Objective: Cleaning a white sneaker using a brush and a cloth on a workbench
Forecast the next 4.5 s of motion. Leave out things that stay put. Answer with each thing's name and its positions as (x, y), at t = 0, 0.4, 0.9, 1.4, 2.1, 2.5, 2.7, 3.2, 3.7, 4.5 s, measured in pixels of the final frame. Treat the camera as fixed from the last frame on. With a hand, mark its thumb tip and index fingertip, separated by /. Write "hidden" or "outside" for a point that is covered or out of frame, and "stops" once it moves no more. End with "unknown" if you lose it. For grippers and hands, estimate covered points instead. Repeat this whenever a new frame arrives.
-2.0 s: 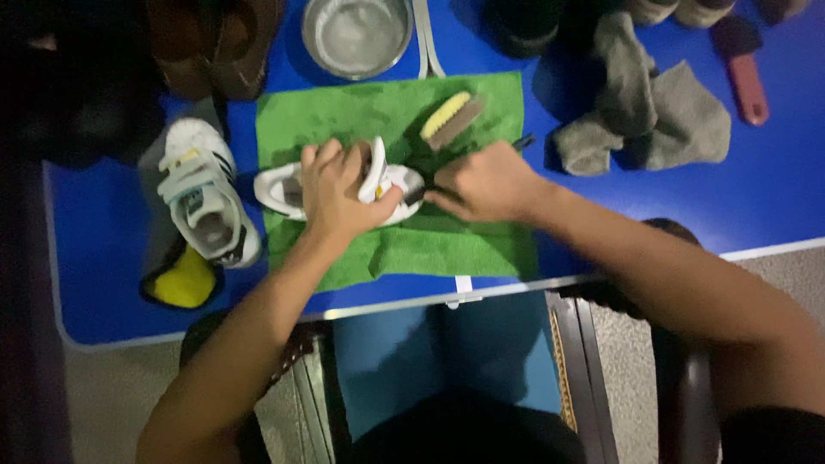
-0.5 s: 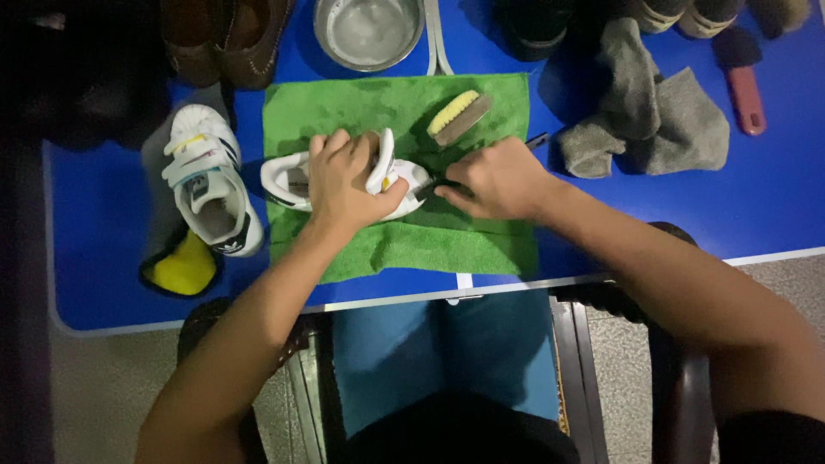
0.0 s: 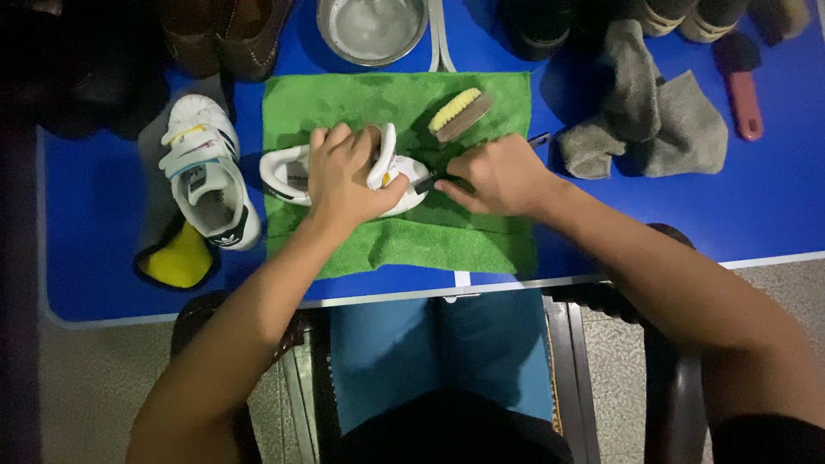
thin black brush: (480, 162) (473, 177) (472, 176) (473, 174) (477, 164) (477, 170) (471, 179) (472, 170) (468, 164) (471, 172)
right hand: (445, 187)/(468, 181) (435, 201)/(458, 198) (436, 200)/(457, 198) (434, 195)/(459, 193) (440, 188)/(463, 185) (445, 186)/(465, 186) (435, 200)/(458, 196) (439, 186)/(463, 186) (439, 182)/(456, 185) (435, 195)/(461, 195)

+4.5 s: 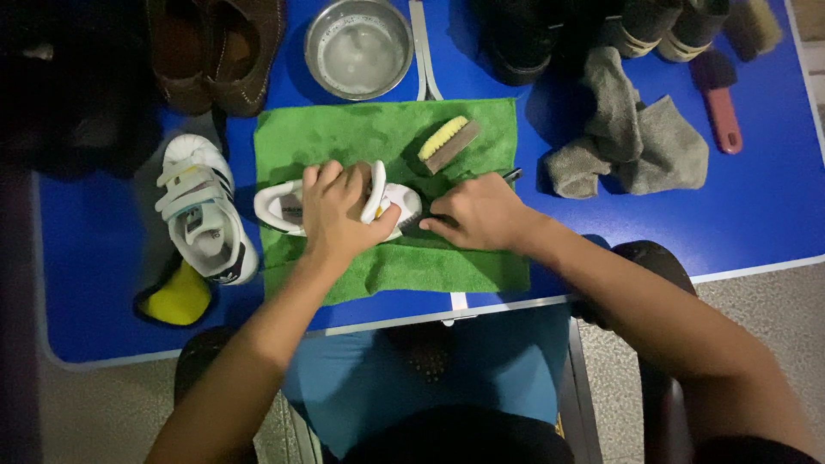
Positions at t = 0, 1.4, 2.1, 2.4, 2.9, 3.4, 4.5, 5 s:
left hand: (389, 203)/(367, 189) (384, 193)/(364, 190) (386, 212)/(375, 184) (387, 212)/(377, 181) (385, 215)/(378, 186) (387, 219)/(382, 192) (382, 219)/(379, 195) (373, 214)/(377, 191)
right hand: (427, 224)/(452, 222) (432, 207)/(456, 210) (438, 206)/(461, 210) (435, 209)/(460, 215) (435, 203)/(463, 208) (437, 204)/(461, 211) (429, 222)/(453, 225) (433, 210)/(461, 225)

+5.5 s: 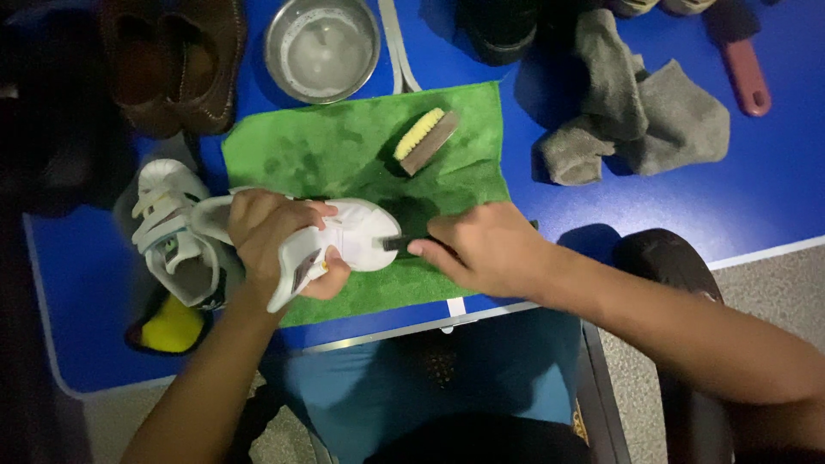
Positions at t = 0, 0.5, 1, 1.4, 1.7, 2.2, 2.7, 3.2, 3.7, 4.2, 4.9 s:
thin black brush: (458, 237) (444, 229) (440, 229) (443, 227) (440, 226) (452, 216) (440, 220) (450, 210) (452, 205) (447, 208) (441, 214)
left hand: (336, 244)/(325, 230) (343, 219)/(322, 208) (354, 215)/(331, 199) (351, 218)/(331, 204) stops
right hand: (415, 245)/(451, 253) (396, 241)/(427, 242) (397, 236)/(430, 241) (399, 230)/(435, 242) (399, 226)/(435, 242) (402, 206)/(451, 227) (400, 223)/(437, 235) (406, 217)/(442, 222) (412, 216)/(449, 218) (410, 226)/(442, 226) (402, 245)/(434, 236)

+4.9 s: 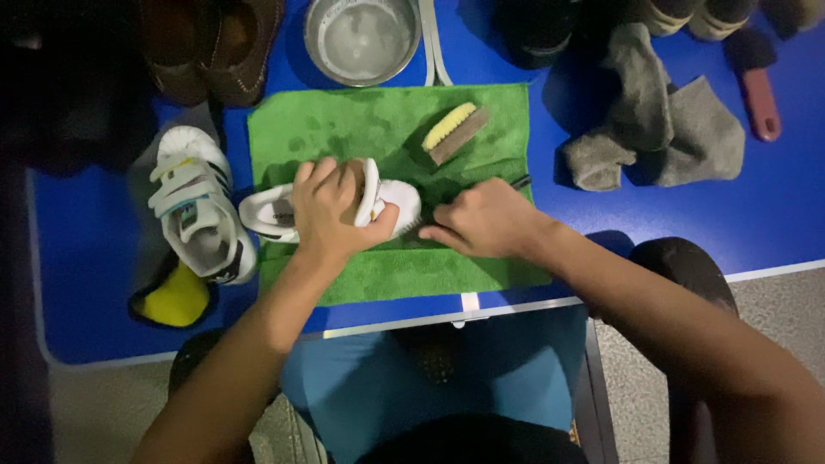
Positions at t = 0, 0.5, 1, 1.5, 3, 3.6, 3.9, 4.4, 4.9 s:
white sneaker with black stripes: (334, 211) (334, 210) (334, 210) (328, 205) (346, 206) (349, 206) (350, 206) (351, 209) (351, 240)
thin black brush: (467, 206) (466, 206) (465, 208) (471, 197) (474, 216) (474, 213) (472, 199) (472, 191) (490, 194)
left hand: (380, 201)/(362, 186) (382, 198)/(364, 183) (387, 207)/(365, 173) (387, 222)/(320, 190) (365, 235)/(358, 187) (364, 238)/(367, 190) (370, 239)/(371, 187) (392, 235)/(385, 219) (405, 206)/(395, 231)
right hand: (425, 234)/(456, 228) (426, 230)/(455, 227) (427, 231)/(456, 228) (433, 217)/(461, 216) (427, 230)/(464, 238) (428, 223)/(461, 229) (431, 210)/(465, 217) (433, 205)/(461, 206) (461, 218)/(477, 217)

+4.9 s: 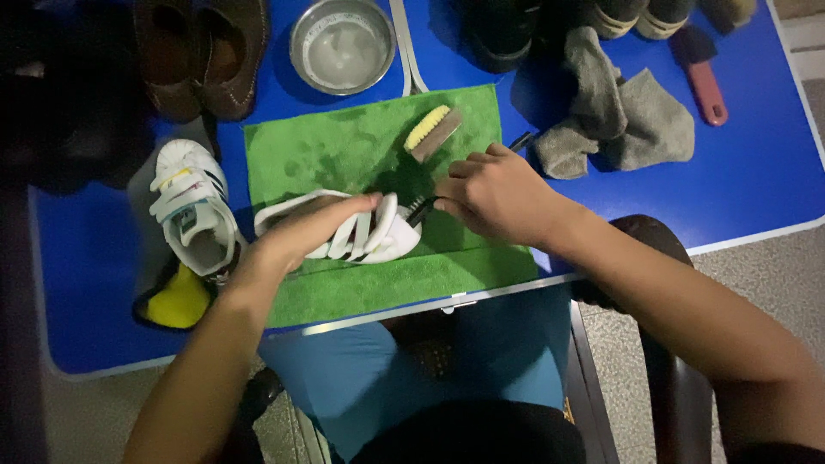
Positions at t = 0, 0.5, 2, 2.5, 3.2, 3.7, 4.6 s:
white sneaker with black stripes: (343, 228) (352, 239) (368, 224) (375, 223) (345, 236) (344, 233) (345, 212)
thin black brush: (467, 179) (454, 195) (441, 201) (451, 184) (459, 177) (465, 173) (460, 132)
left hand: (390, 193)/(383, 219) (382, 223)/(383, 226) (385, 235)/(379, 193) (399, 241)/(396, 203) (405, 261)/(395, 224) (399, 263)/(390, 230) (369, 253)/(372, 203)
right hand: (442, 202)/(457, 201) (424, 209)/(435, 208) (422, 209)/(434, 219) (428, 201)/(445, 211) (437, 200)/(450, 208) (438, 197)/(448, 204) (573, 109)/(612, 61)

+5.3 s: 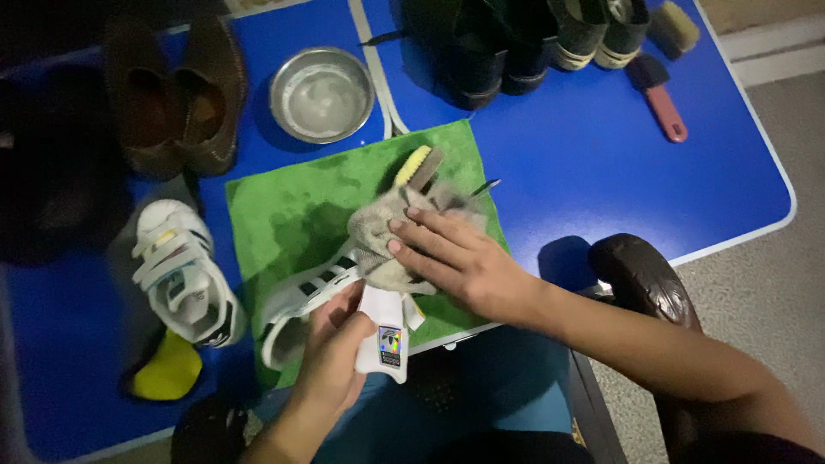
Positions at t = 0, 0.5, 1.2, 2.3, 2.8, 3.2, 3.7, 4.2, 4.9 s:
white sneaker with black stripes: (338, 286) (351, 259) (348, 269) (369, 276) (360, 272) (351, 257) (332, 261) (345, 267) (380, 283)
gray cloth: (406, 236) (473, 175) (439, 220) (465, 229) (436, 253) (475, 244) (508, 205) (654, 111) (578, 178)
left hand: (379, 325)/(393, 275) (354, 325)/(359, 272) (378, 318)/(391, 272) (360, 308)/(370, 260) (349, 301)/(359, 252) (314, 291)/(334, 244) (266, 297)/(316, 238) (256, 279)/(325, 247) (285, 275)/(363, 259)
right hand: (423, 275)/(395, 249) (524, 213)/(498, 165) (447, 268)/(426, 235) (534, 253)/(502, 208) (449, 268)/(419, 257) (510, 276)/(507, 243) (549, 227)/(550, 193) (648, 94)/(672, 55) (433, 309)/(422, 214)

